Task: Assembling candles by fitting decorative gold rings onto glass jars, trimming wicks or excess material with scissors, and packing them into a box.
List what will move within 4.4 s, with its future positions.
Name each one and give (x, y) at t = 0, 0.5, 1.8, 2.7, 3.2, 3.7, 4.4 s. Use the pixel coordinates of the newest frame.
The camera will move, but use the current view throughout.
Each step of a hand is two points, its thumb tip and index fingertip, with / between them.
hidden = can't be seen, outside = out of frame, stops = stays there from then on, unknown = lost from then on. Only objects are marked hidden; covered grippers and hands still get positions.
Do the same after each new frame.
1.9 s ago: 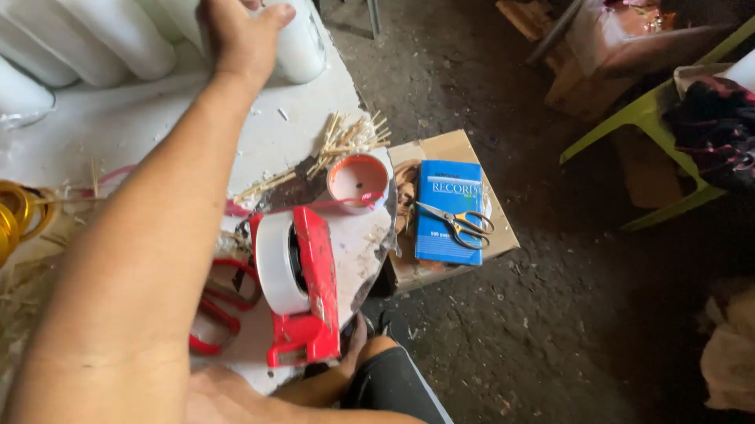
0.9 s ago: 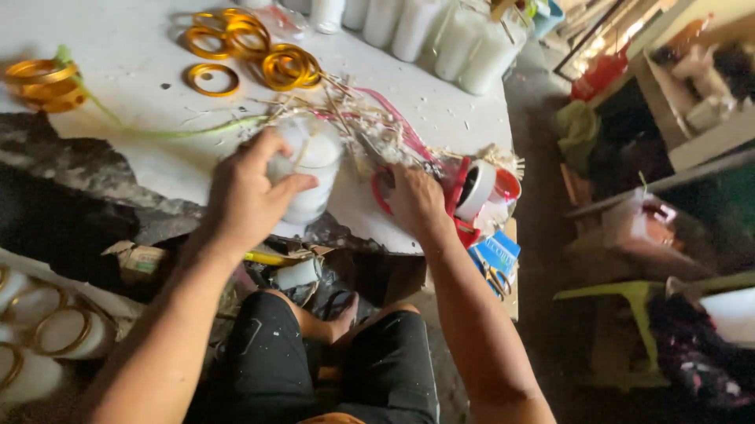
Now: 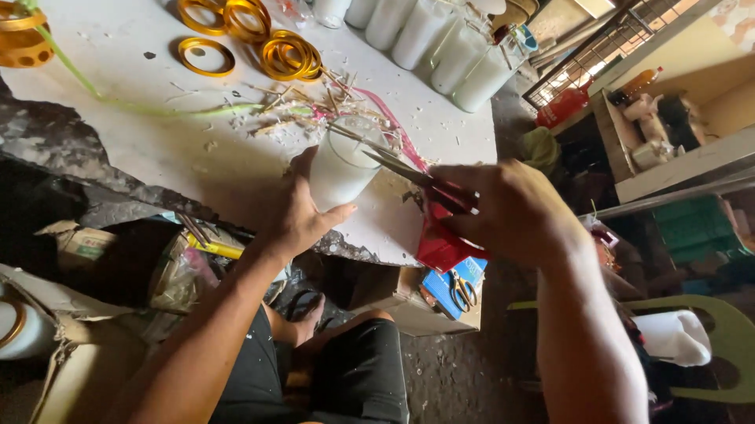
white candle in glass jar: (343, 165) (340, 165) (327, 145) (327, 151) (327, 151) (315, 162) (255, 219)
red-handled scissors: (427, 183) (417, 180) (377, 196) (378, 193) (391, 199) stops
gold ring: (206, 57) (206, 57) (206, 57) (211, 33) (330, 273) (384, 261) (364, 160)
left hand: (353, 201)/(320, 143) (349, 202)/(318, 148) (321, 173)/(318, 134) (178, 45)/(190, 30) (316, 254)/(317, 243) (317, 190)/(342, 106) (270, 265)/(196, 223)
right hand: (444, 218)/(428, 171) (418, 216)/(407, 165) (374, 204)/(387, 188) (385, 201)/(391, 187) (354, 279)/(341, 261) (410, 268)/(407, 244) (379, 188)/(382, 156)

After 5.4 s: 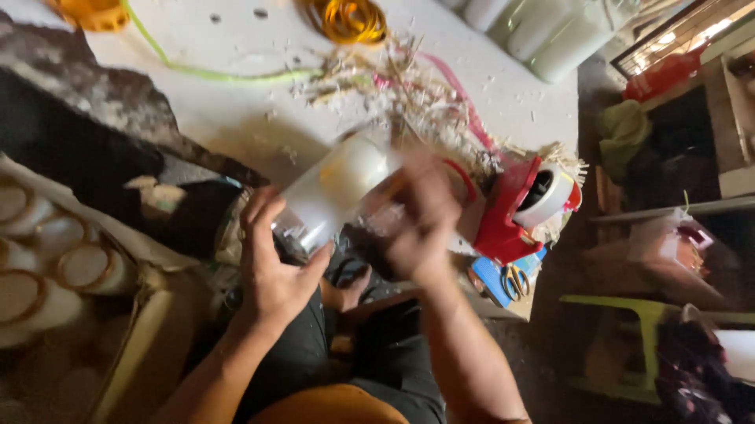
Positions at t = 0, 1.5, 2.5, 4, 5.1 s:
white candle in glass jar: (334, 192) (315, 207) (301, 214) (350, 229) (415, 200)
gold ring: (360, 177) (330, 208) (392, 140) (456, 150) (472, 128)
left hand: (327, 243)/(282, 202) (326, 254)/(266, 210) (273, 251)/(276, 233) (360, 279)/(341, 200) (361, 168)/(418, 188)
right hand: (385, 188)/(411, 155) (357, 219)/(394, 168) (374, 191)/(407, 147) (428, 187)/(471, 139) (469, 150)/(494, 120)

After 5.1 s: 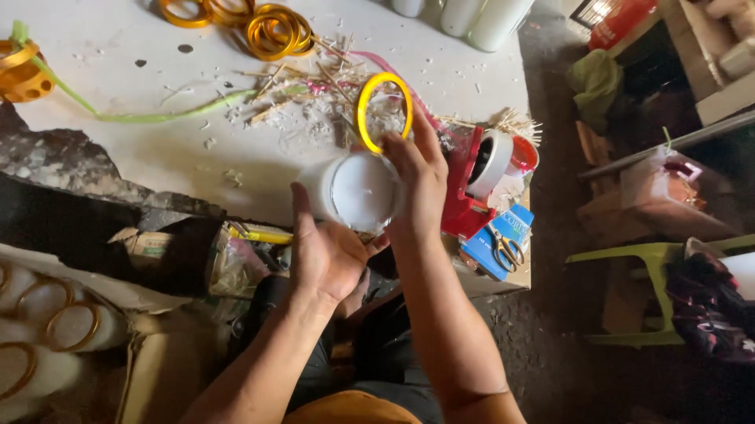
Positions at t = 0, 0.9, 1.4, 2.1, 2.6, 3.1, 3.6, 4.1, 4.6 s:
white candle in glass jar: (354, 193) (317, 148) (333, 154) (361, 150) stops
gold ring: (385, 113) (334, 119) (340, 128) (362, 128) stops
left hand: (291, 174)/(358, 182) (337, 161)/(270, 90) (364, 163)/(316, 110) (386, 169)/(334, 93) (392, 206)/(335, 148) (454, 203)/(488, 231) (472, 223)/(477, 231) (322, 158)/(314, 154) (320, 110)/(316, 108)
right hand: (394, 135)/(415, 101) (342, 102)/(338, 87) (342, 97)/(333, 86) (380, 159)/(398, 112) (503, 186)/(515, 168) (519, 314)/(546, 322) (443, 353)/(458, 349) (469, 225)/(475, 217) (463, 208)/(465, 195)

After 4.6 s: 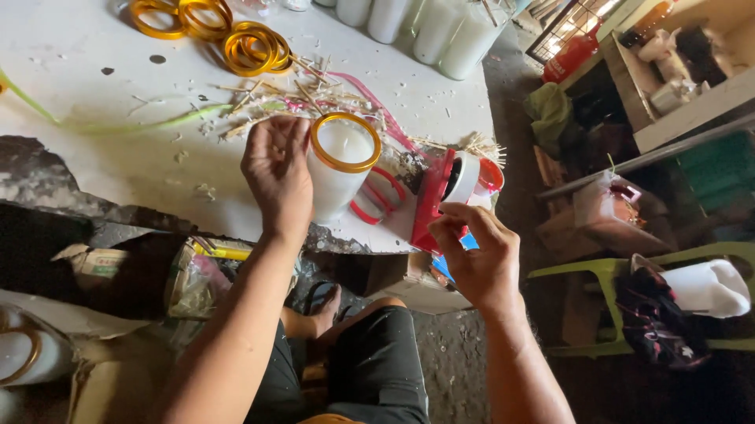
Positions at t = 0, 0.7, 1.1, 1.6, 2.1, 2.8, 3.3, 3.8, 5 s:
white candle in glass jar: (337, 168) (337, 178) (315, 174) (328, 174) (317, 187) (319, 187) (320, 189) (332, 181) (336, 177)
gold ring: (346, 141) (344, 152) (319, 153) (331, 153) (323, 161) (327, 162) (330, 161) (339, 161) (340, 150)
left hand: (302, 123)/(298, 122) (363, 187)/(340, 111) (349, 201)/(297, 109) (347, 200)/(318, 115) (321, 216)/(335, 118) (326, 205)/(318, 116) (286, 145)/(300, 121) (355, 224)/(321, 149) (417, 269)/(407, 271)
right hand: (439, 222)/(441, 209) (411, 173)/(419, 167) (349, 176)/(346, 163) (373, 217)/(375, 218) (346, 189)/(360, 118) (361, 138)/(350, 123) (361, 156)/(360, 145) (334, 120)/(333, 124) (488, 217)/(497, 203)

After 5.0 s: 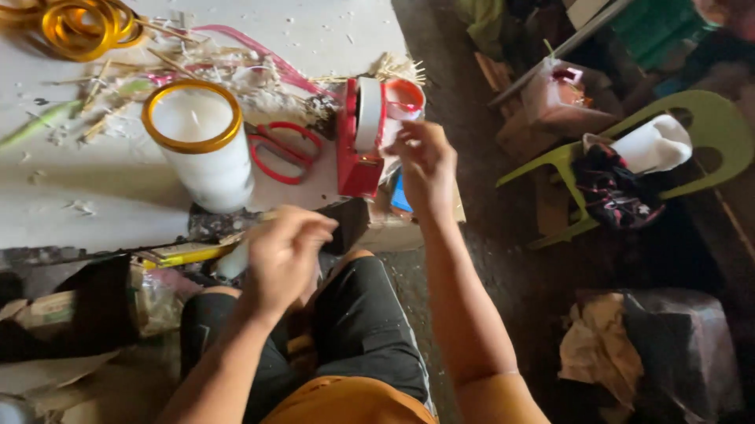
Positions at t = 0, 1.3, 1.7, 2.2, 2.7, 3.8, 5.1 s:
white candle in glass jar: (203, 148) (203, 148) (197, 148) (203, 142) (204, 142) (183, 142) (183, 118)
left hand: (330, 218)/(321, 223) (258, 187)/(265, 188) (125, 127)/(127, 122) (157, 136)/(99, 74) (254, 174)/(183, 100) (230, 164)/(160, 109) (241, 157)/(144, 95)
right hand: (400, 140)/(405, 122) (389, 240)/(393, 227) (333, 180)/(321, 167) (313, 202)/(307, 181) (279, 134)/(275, 120) (233, 129)/(250, 104) (297, 113)/(301, 99)

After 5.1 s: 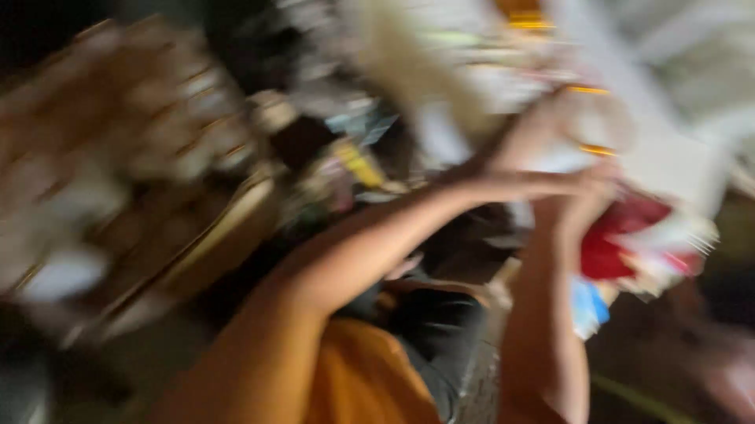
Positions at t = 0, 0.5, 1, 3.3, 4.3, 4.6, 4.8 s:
white candle in glass jar: (586, 124) (363, 149) (112, 189) hidden hidden hidden hidden
red-handled scissors: (595, 193) (595, 193) (595, 193) (595, 193) (668, 188) (648, 168) (611, 189)
gold ring: (593, 120) (368, 148) (107, 181) hidden hidden hidden hidden
left hand: (586, 179)/(575, 88) (394, 195)/(338, 101) (145, 194)/(79, 160) unknown
right hand: (577, 174)/(593, 168) (554, 142)/(547, 163) (542, 142)/(533, 166) (539, 184)/(534, 179) (657, 212)/(667, 175) (639, 200)/(643, 158) (606, 189)/(619, 154)

